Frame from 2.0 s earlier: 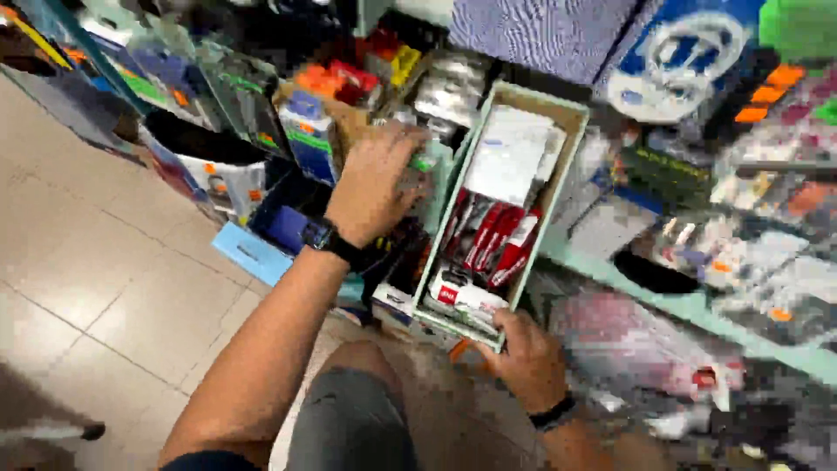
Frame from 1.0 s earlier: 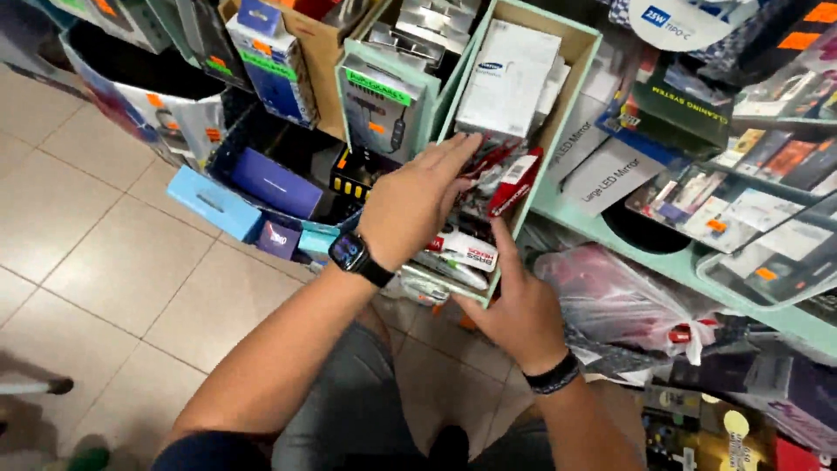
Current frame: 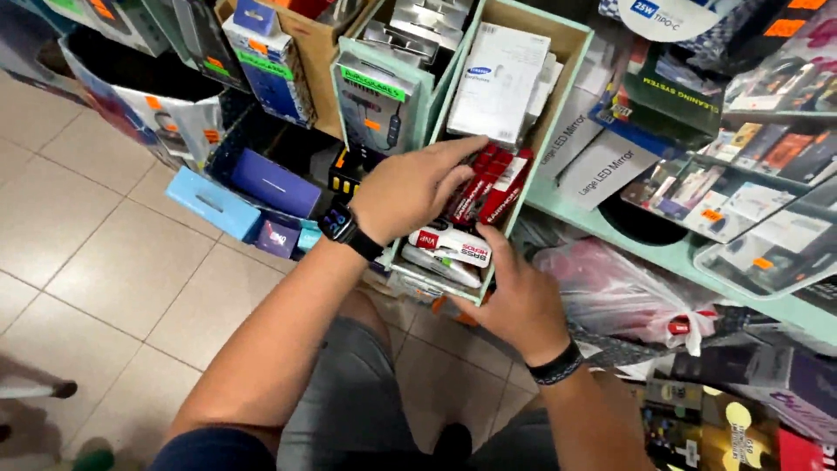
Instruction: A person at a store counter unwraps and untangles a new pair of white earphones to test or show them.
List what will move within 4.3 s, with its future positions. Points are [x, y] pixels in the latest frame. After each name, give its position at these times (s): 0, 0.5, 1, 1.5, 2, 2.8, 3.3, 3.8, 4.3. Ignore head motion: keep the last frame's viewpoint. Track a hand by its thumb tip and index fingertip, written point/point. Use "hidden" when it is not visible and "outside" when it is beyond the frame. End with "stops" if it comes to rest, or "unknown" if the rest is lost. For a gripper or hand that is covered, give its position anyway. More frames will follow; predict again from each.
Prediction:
mint green cardboard box of earphone packets: [494, 150] [487, 154] [493, 162] [494, 162] [484, 163] [487, 157] [484, 167] [485, 158] [485, 158]
bunch of red earphone packets: [489, 186] [484, 194] [488, 200] [487, 192] [480, 202] [485, 191] [485, 189] [491, 175] [491, 177]
white and red VNP earphone packet: [451, 246] [451, 246] [451, 246] [451, 246] [451, 246] [451, 246] [456, 222] [464, 210] [466, 215]
left hand: [466, 168]/[483, 135] [446, 216]/[480, 135] [454, 210]/[456, 168] [469, 220]/[466, 156] [434, 188]/[464, 172] [472, 192]/[486, 133] [428, 230]/[477, 154] [437, 195]/[480, 147] [431, 197]/[481, 149]
right hand: [458, 295]/[480, 223] [458, 297]/[485, 215] [456, 309]/[478, 233] [458, 305]/[479, 225] [450, 302]/[473, 232] [463, 289]/[470, 263] [461, 301]/[481, 223] [465, 292]/[468, 278] [461, 301]/[486, 228]

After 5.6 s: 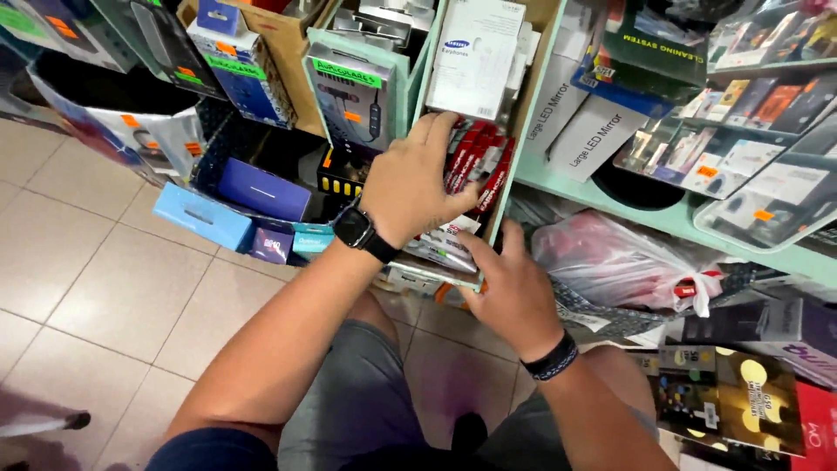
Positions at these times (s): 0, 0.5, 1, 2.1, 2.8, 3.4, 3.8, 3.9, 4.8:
mint green cardboard box of earphone packets: [473, 135] [475, 133] [477, 139] [474, 143] [483, 85] [474, 71] [464, 84] [461, 79] [465, 87]
mint green cardboard box of boxed wireless earphones: [369, 72] [369, 72] [369, 72] [369, 72] [393, 44] [361, 78] [364, 87] [361, 85] [385, 30]
bunch of red earphone packets: [477, 164] [481, 164] [482, 155] [473, 159] [487, 47] stops
left hand: [477, 188]/[452, 117] [489, 214]/[457, 97] [450, 157]/[476, 99] [463, 199]/[454, 212] [386, 127]/[380, 48] [350, 226]/[337, 180] [320, 235]/[330, 225] [319, 230]/[330, 228] [374, 98]/[395, 43]
right hand: [462, 281]/[461, 237] [460, 284]/[459, 243] [464, 285]/[464, 231] [467, 298]/[460, 239] [484, 155]/[519, 104] [483, 138]/[522, 79] [490, 144]/[523, 88] [493, 143]/[526, 90] [497, 145]/[528, 91]

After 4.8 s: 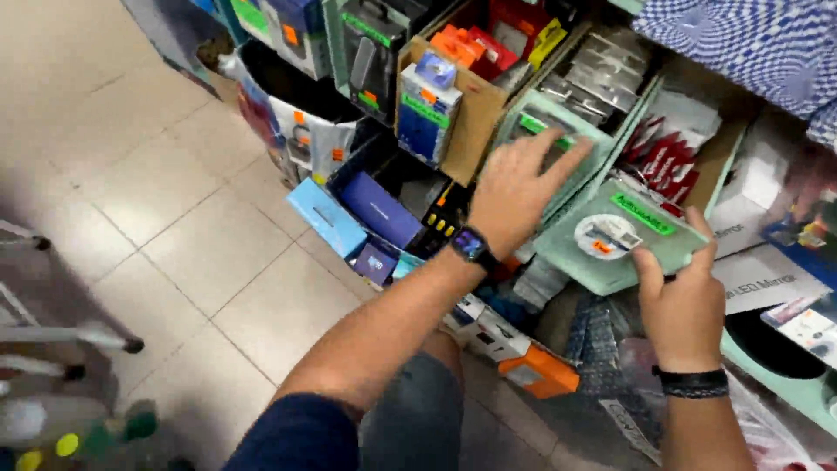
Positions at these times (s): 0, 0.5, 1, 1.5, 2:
mint green cardboard box of earphone packets: [641, 196] [643, 198] [621, 212] stops
mint green cardboard box of boxed wireless earphones: [575, 120] [546, 166] stops
left hand: [532, 172]/[583, 136] [509, 271]/[520, 254] [453, 375]/[454, 373] [483, 353]/[486, 339] [487, 344]/[487, 334]
right hand: [640, 253]/[691, 214] [647, 239]/[698, 199] [605, 370]/[643, 347] [624, 425]/[628, 440] [635, 404]/[635, 423]

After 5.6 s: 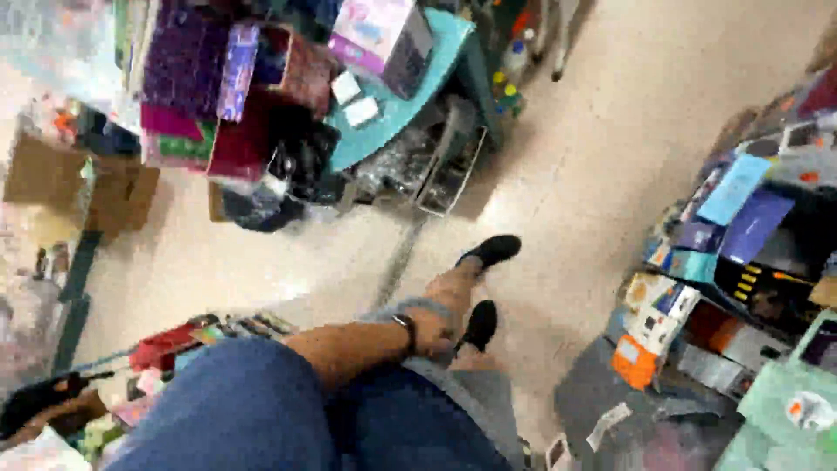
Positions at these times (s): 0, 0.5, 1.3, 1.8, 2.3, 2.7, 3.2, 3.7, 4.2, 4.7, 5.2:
left hand: [447, 345]/[442, 337] [362, 358]/[352, 345] [263, 367]/[273, 358] [165, 368]/[176, 365] [134, 341]/[147, 343] [91, 311]/[106, 312] [34, 303]/[46, 305] [11, 238]/[28, 241] outside outside outside

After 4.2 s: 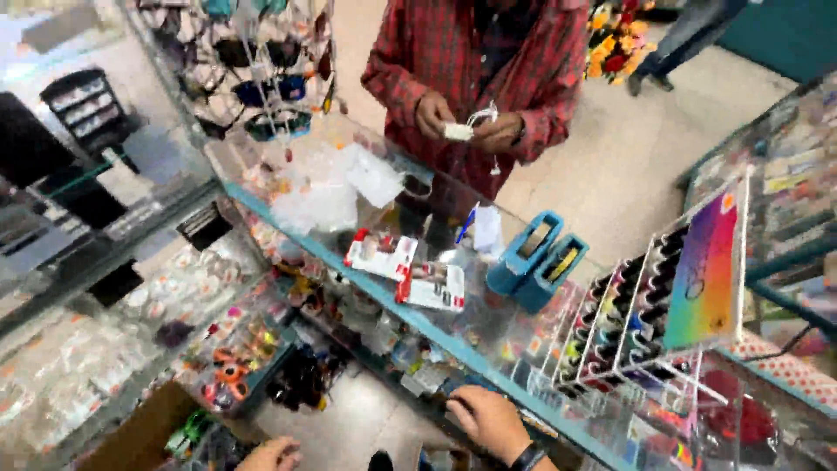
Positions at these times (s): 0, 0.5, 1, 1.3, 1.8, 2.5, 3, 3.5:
white wired earphones: [484, 120] [484, 120] [484, 120] [484, 120] [484, 120] [418, 218] [424, 216] [417, 219]
left hand: [303, 448]/[303, 446] [373, 270]/[373, 269] [385, 256]/[385, 249] stops
right hand: [449, 401]/[448, 401] [474, 344]/[477, 345] [475, 343]/[478, 352] [474, 336]/[476, 346] [473, 332]/[477, 341] [427, 264]/[433, 259] [430, 261]/[437, 265] [444, 253]/[443, 255]

